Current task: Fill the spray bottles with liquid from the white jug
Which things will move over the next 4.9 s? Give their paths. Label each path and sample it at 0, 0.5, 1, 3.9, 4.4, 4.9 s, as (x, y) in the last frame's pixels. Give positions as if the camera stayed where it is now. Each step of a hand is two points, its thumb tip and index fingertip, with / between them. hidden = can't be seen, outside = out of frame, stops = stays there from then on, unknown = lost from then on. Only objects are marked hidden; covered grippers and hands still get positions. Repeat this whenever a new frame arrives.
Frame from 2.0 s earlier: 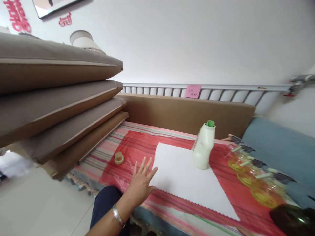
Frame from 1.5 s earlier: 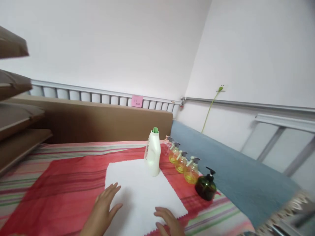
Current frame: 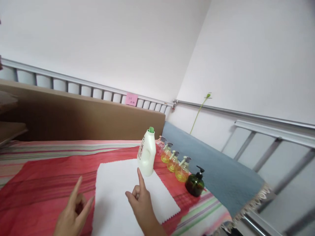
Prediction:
left hand: (92, 197)/(78, 178) (86, 194)/(67, 179) (85, 195)/(67, 180) (102, 209)/(101, 198) (104, 212)/(107, 200) (104, 210)/(104, 201)
right hand: (130, 193)/(138, 170) (128, 188)/(140, 164) (130, 185)/(141, 163) (200, 170)/(203, 163) unknown

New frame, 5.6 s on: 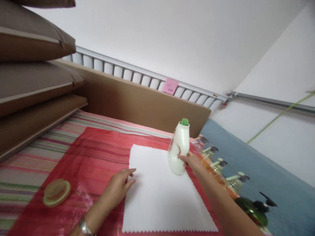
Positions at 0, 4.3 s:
white jug with green spout: (179, 147) (191, 189)
dark green bottle: (251, 212) outside
black pump head with tube: (266, 202) (159, 193)
left hand: (133, 179)/(136, 170) outside/(228, 208)
right hand: (179, 153)/(179, 154) outside/(201, 204)

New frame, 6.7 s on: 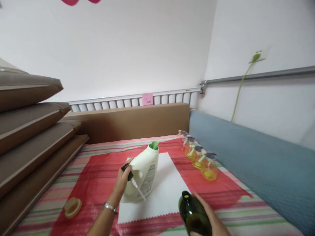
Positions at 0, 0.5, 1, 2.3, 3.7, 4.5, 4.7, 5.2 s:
white jug with green spout: (142, 173) (144, 183) (145, 182) (146, 183) (129, 183) (129, 180) (129, 177) (129, 177)
dark green bottle: hidden (191, 165) (183, 157) (185, 151) (184, 168) (157, 224) (154, 224) (147, 216)
black pump head with tube: (128, 173) (130, 176) (137, 175) (144, 173) (113, 181) (109, 187) (105, 185) (103, 188)
left hand: (130, 165)/(134, 160) (134, 168)/(138, 163) (140, 168)/(144, 161) (146, 168)/(150, 161) (118, 171)/(122, 164) (111, 177)/(115, 170) (106, 177)/(112, 169) (105, 179)/(114, 169)

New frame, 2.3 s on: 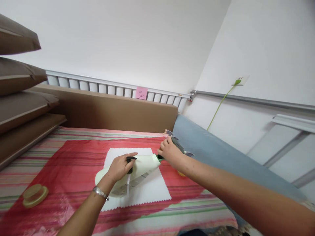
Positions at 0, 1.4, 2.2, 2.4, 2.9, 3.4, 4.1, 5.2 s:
white jug with green spout: (131, 174) (113, 173) (114, 169) (115, 165) stops
dark green bottle: (172, 148) (169, 164) (134, 212) (132, 212) (127, 205) (123, 204) (128, 207) (132, 211)
black pump head with tube: (130, 165) (95, 169) (90, 175) (84, 173) (85, 176) (107, 185) (119, 180) (121, 183)
left hand: (133, 160)/(137, 153) (102, 159)/(107, 153) (93, 165)/(99, 158) (88, 165)/(95, 157) (89, 166)/(100, 157) (115, 177)/(124, 169) (125, 189)/(123, 181) (129, 208)/(126, 176)
right hand: (169, 158)/(161, 153) (168, 170)/(170, 149) (137, 229)/(137, 193) (135, 230)/(134, 193) (129, 224)/(130, 187) (125, 225)/(126, 184) (128, 227)/(132, 184) (132, 227)/(135, 185)

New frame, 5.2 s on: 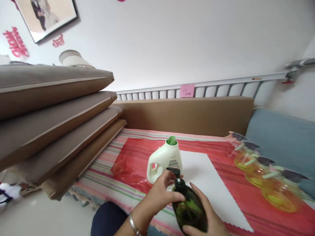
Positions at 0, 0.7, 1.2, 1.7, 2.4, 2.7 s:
dark green bottle: (190, 210) (184, 209) hidden hidden (133, 146) (131, 142)
black pump head with tube: (176, 176) (176, 176) hidden hidden (137, 136) (132, 134)
left hand: (186, 200)/(180, 172) (177, 188)/(175, 172) (142, 176)/(147, 170) (122, 185)/(122, 185) (122, 173)/(114, 165) (118, 176)/(112, 169)
right hand: (191, 224)/(190, 186) (183, 227)/(187, 183) unknown

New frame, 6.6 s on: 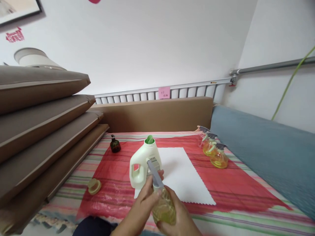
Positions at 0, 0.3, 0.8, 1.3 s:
yellow spray bottle: (163, 207) (164, 207) (162, 214) (163, 217)
grey trigger spray head: (155, 174) (153, 174) (135, 179) (118, 180)
left hand: (162, 189)/(162, 175) (162, 187)/(160, 174) (151, 184)/(152, 185) (144, 176)/(144, 184)
right hand: (162, 223)/(160, 185) (162, 222)/(161, 186) (160, 231)/(158, 191) (159, 229)/(160, 191)

